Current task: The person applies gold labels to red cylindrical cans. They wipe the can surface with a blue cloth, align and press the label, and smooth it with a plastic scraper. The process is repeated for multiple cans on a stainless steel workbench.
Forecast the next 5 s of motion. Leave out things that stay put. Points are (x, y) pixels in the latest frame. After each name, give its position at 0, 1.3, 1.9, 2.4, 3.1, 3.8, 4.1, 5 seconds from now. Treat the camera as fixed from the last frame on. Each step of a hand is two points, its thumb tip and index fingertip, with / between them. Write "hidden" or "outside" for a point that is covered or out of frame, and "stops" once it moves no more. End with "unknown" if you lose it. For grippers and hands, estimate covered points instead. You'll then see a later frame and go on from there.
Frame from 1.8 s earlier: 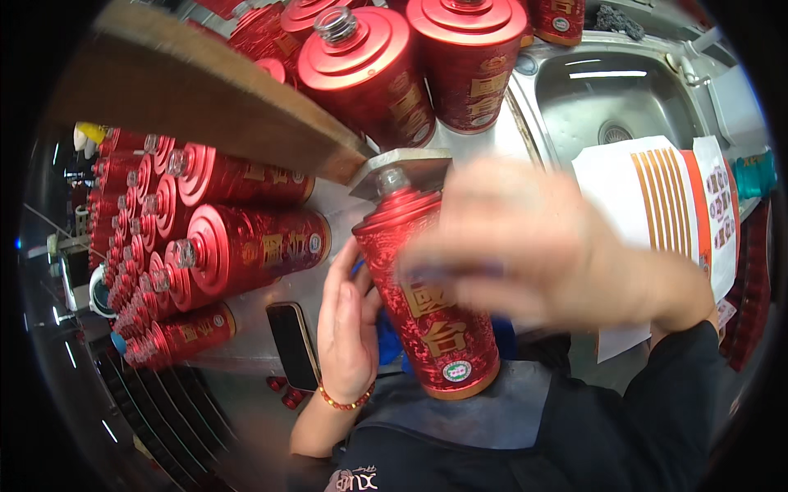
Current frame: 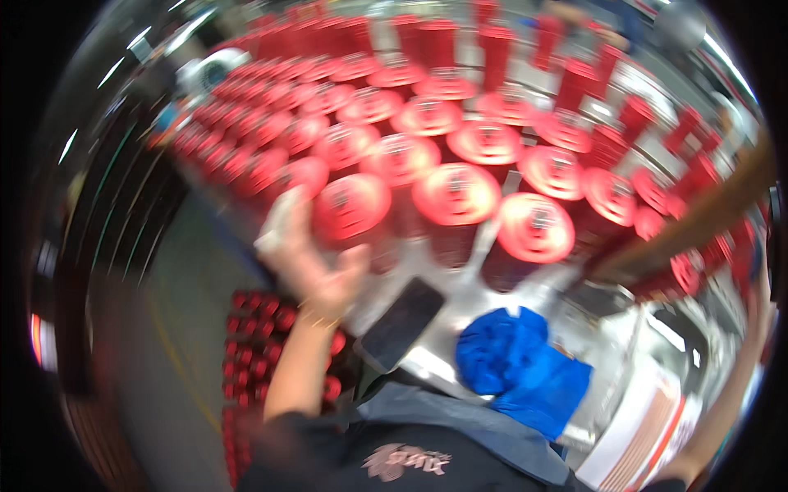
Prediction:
red embossed can: hidden hidden (562, 384) (591, 361) (607, 341) (581, 364) (576, 365) (583, 376)
blue plastic scraper: hidden hidden (614, 413) hidden hidden (675, 411) (669, 398) hidden
gold label strip: hidden hidden hidden hidden hidden hidden (628, 428) (610, 491)
left hand: (355, 247)/(299, 197) (607, 429)/(653, 319) (587, 362)/(580, 342) (618, 359)/(598, 318) (616, 372)/(582, 313) (586, 374)/(584, 330) (572, 367)/(573, 330) outside/(609, 479)

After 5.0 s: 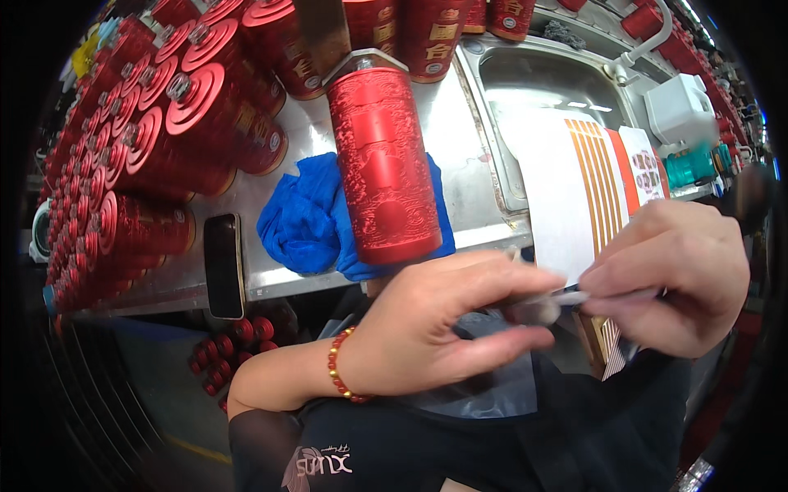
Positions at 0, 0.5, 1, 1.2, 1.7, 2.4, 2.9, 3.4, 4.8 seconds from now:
blue plastic scraper: hidden hidden (509, 317) (504, 301) (505, 297) (494, 296) (493, 296) (490, 295) (496, 292)
gold label strip: (569, 299) (494, 260) (436, 285) (418, 259) (412, 258) (401, 257) (398, 257) (396, 256) (408, 253)
left hand: (528, 353)/(552, 278) (404, 301)/(412, 294) (394, 304)/(397, 286) (372, 278)/(372, 263) (372, 271)/(365, 261) (364, 266)/(356, 266) (361, 263)/(354, 265) (361, 261)/(354, 264) (369, 259)/(354, 258)
right hand: (603, 300)/(603, 283) (596, 224)/(593, 213) (448, 306)/(446, 285) (443, 271)/(453, 264) (450, 255)/(464, 256) (433, 254)/(456, 255) (434, 255)/(458, 255) (431, 251)/(456, 254) (442, 248)/(466, 249)

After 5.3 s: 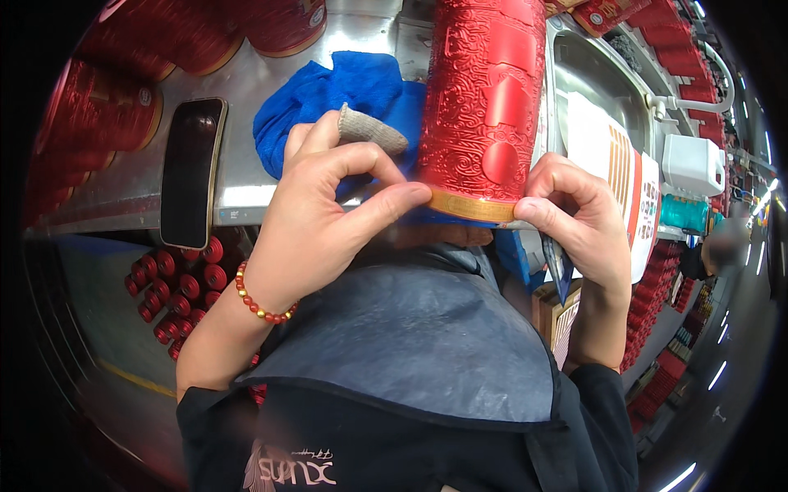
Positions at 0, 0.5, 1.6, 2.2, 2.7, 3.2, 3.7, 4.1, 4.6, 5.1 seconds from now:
red embossed can: (483, 101) (486, 98) (484, 98) (469, 74) (466, 78) (494, 78) (515, 78) (507, 75) (498, 64) (521, 71)
blue plastic scraper: (558, 267) (559, 253) (547, 249) hidden hidden hidden hidden hidden hidden hidden
gold label strip: (472, 208) (476, 208) (468, 215) (406, 170) (404, 166) (416, 150) hidden hidden hidden hidden
left hand: (404, 195)/(388, 180) (443, 206)/(448, 98) (431, 265)/(425, 204) (430, 201)/(400, 80) (440, 196)/(431, 94) (432, 270)/(435, 181) (480, 254)/(508, 213) (478, 248)/(514, 218) (486, 199)/(482, 98) (473, 242)/(508, 213)
right hand: (509, 208)/(531, 214) (518, 209)/(537, 213) (506, 203)/(510, 203) (450, 180)/(456, 186) (451, 177)/(452, 177) (445, 166)/(453, 171) (449, 150)/(458, 153) (444, 148)/(453, 150) (440, 151)/(454, 141) (436, 145)/(450, 144)

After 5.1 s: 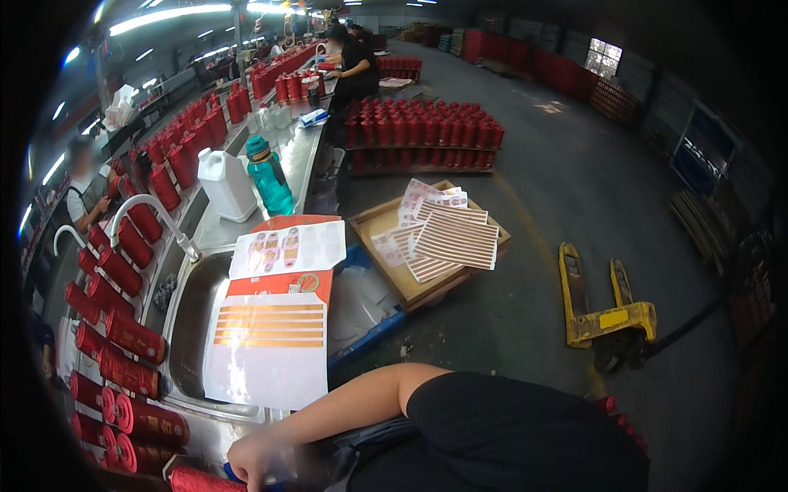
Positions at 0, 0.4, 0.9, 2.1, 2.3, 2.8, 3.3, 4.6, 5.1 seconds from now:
red embossed can: (204, 481) (201, 480) (210, 490) (221, 490) stops
right hand: outside/(260, 479) outside/(256, 478) outside/(263, 477) (265, 471)/(271, 464) (266, 472)/(273, 464) (266, 478)/(273, 469) stops

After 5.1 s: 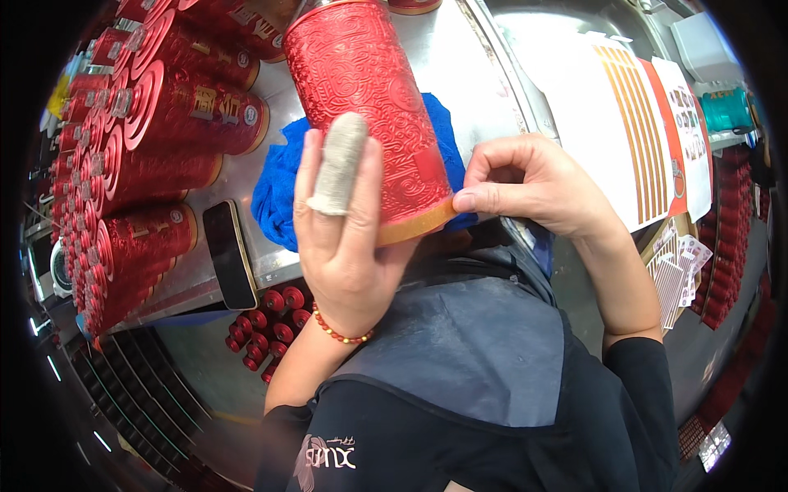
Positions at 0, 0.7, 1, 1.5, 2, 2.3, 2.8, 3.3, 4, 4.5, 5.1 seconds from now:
red embossed can: (369, 117) (369, 121) (366, 122) (373, 119) (369, 119) (361, 104) (397, 62) (404, 38) (410, 35) (432, 54) (372, 114)
blue plastic scraper: (527, 235) (522, 238) (513, 242) (479, 172) (473, 209) (430, 229) hidden hidden hidden hidden (505, 238)
gold label strip: (416, 225) (411, 227) (393, 232) (409, 226) (404, 234) hidden hidden hidden hidden hidden (412, 222)
left hand: (422, 212)/(374, 135) (414, 232)/(310, 136) (427, 213)/(306, 135) (428, 222)/(342, 99) (425, 206)/(345, 101) (412, 203)/(345, 101) (428, 139)/(362, 45) (452, 64)/(354, 24) (456, 35)/(354, 2) (463, 70)/(357, 22) (387, 88)/(320, 48)
right hand: (456, 207)/(470, 206) (448, 198)/(457, 195) (443, 199)/(453, 196) (477, 179)/(464, 152) (477, 209)/(467, 176) (480, 224)/(439, 209) (472, 179)/(439, 196) (482, 196)/(432, 195) (496, 183)/(459, 163) (503, 214)/(456, 203) (529, 267)/(489, 250)

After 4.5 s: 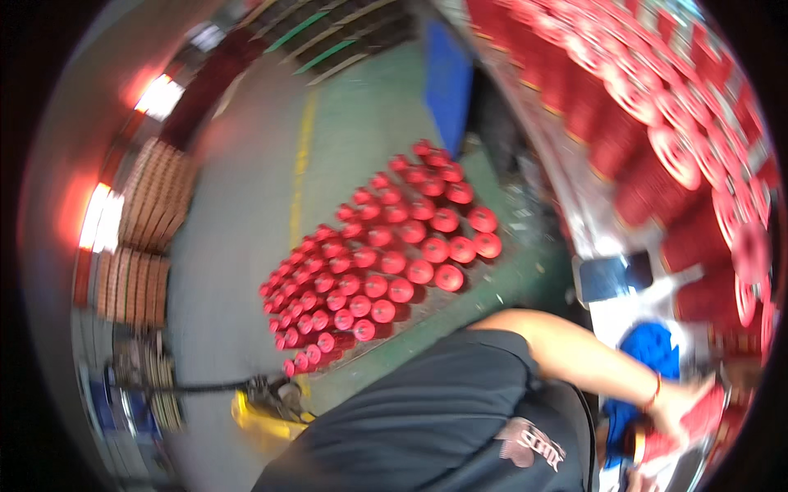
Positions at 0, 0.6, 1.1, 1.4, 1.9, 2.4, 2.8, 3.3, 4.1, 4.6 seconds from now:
red embossed can: (683, 426) (676, 414) (675, 413) (679, 419) (680, 422) (678, 423) (676, 419) (673, 418) (677, 413) (674, 410)
blue plastic scraper: hidden (616, 489) (625, 458) (624, 460) (623, 461) (624, 460) (624, 459) (621, 486) (622, 467) (628, 480)
left hand: (675, 448)/(710, 373) (686, 429)/(710, 375) (681, 435)/(711, 368) (672, 443)/(725, 375) (672, 444)/(728, 390) (672, 437)/(726, 392) (678, 427)/(725, 381) (677, 434)/(716, 382) (678, 428)/(714, 371) (680, 416)/(707, 360)
right hand: (621, 483)/(635, 465) outside/(616, 485) (610, 476)/(630, 462) (611, 477)/(631, 461) (612, 479)/(631, 461) (616, 476)/(632, 461) (614, 476)/(632, 460) (614, 480)/(631, 475) (623, 461)/(631, 462) (623, 474)/(639, 470)

